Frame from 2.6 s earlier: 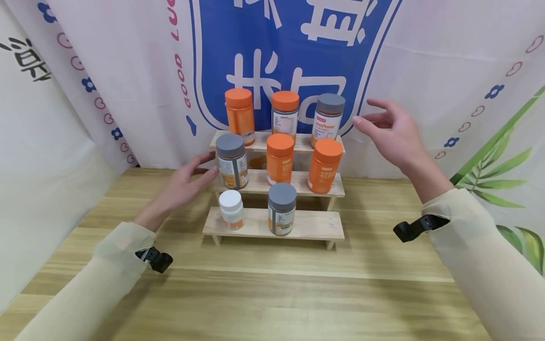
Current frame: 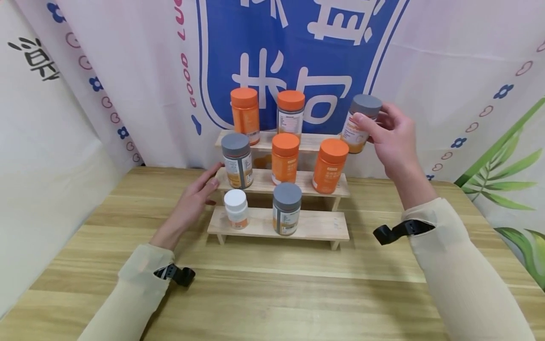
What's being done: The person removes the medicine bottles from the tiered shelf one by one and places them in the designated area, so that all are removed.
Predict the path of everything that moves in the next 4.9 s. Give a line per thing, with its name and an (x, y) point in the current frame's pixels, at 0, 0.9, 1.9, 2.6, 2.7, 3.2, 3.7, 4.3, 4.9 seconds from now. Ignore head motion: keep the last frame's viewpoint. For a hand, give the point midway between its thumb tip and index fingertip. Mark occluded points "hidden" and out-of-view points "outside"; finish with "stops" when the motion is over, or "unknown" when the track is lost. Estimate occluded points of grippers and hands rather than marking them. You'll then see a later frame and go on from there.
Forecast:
gray-capped medicine bottle with white and orange label: (360, 123) (378, 149) (382, 171) (375, 182) (376, 182) (376, 183) (373, 187) stops
right hand: (352, 108) (371, 134) (375, 159) (368, 170) (368, 170) (371, 172) (374, 163) (381, 145) (359, 143)

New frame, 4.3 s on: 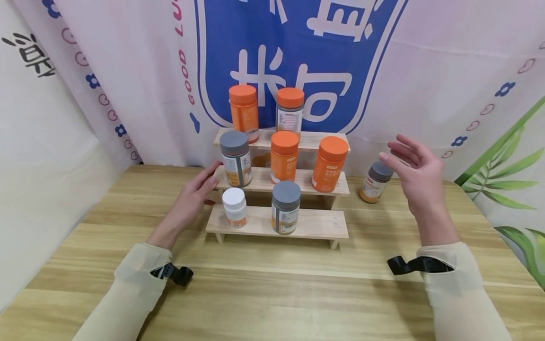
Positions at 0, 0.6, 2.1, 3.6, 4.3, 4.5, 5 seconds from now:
orange-capped medicine bottle with white label: (290, 112) (290, 112) (290, 112) (290, 112) (298, 106) (304, 103) (328, 100)
right hand: (382, 143) (359, 141) (298, 95) (281, 104) (289, 89) (296, 85) (319, 83)

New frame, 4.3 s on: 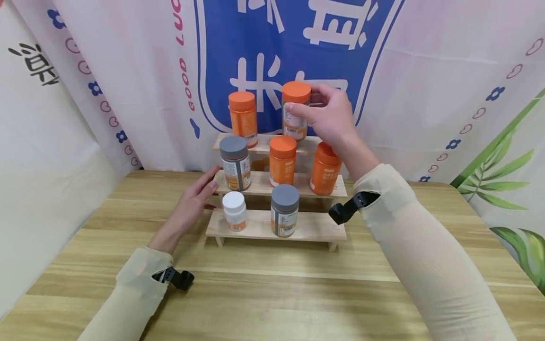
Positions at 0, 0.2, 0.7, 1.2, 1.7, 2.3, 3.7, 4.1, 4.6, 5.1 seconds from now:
orange-capped medicine bottle with white label: (295, 111) (302, 108) (325, 105) (348, 108) (368, 116) (388, 127) (413, 155) (411, 160) (406, 169) (399, 180)
right hand: (286, 95) (293, 91) (316, 89) (339, 91) (359, 99) (380, 109) (405, 142) (403, 147) (398, 156) (391, 167)

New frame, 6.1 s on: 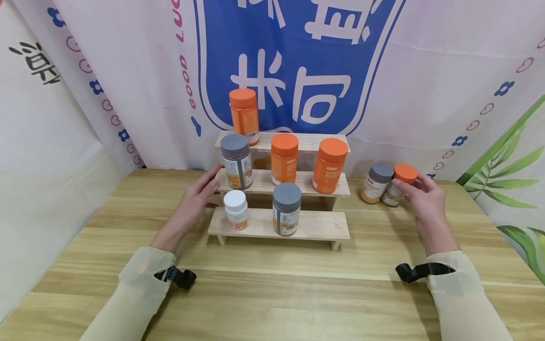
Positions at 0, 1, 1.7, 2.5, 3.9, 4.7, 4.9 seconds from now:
right hand: (391, 173) (401, 163) (396, 151) (359, 136) (267, 90) (241, 97) (241, 97)

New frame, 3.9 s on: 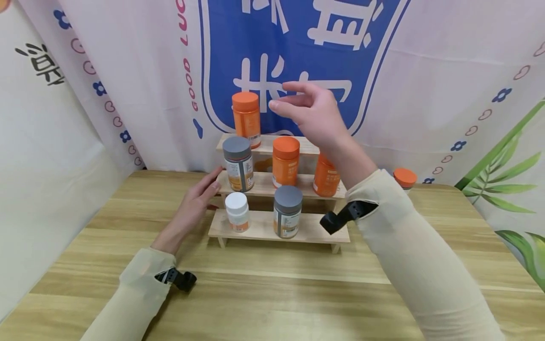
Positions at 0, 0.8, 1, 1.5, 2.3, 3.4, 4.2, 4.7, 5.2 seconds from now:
tall orange medicine bottle: (247, 119) (247, 119) (247, 119) (247, 119) (248, 117) (302, 98) (362, 107) (398, 119) (427, 133)
right hand: (269, 93) (243, 100) (243, 100) (242, 104) (238, 104) (290, 81) (352, 88) (389, 101) (420, 116)

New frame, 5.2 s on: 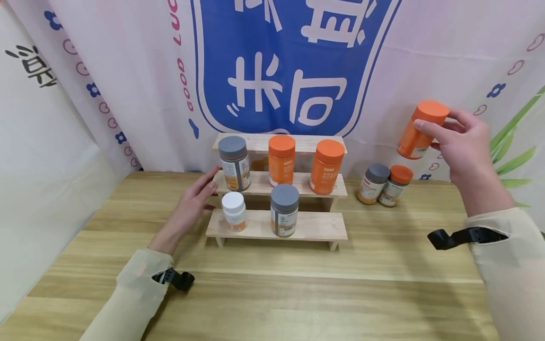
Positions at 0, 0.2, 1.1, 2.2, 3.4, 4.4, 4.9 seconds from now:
tall orange medicine bottle: (422, 130) (432, 138) (436, 166) (417, 191) stops
right hand: (415, 113) (424, 121) (428, 153) (410, 176) (403, 147) (325, 154) (319, 155)

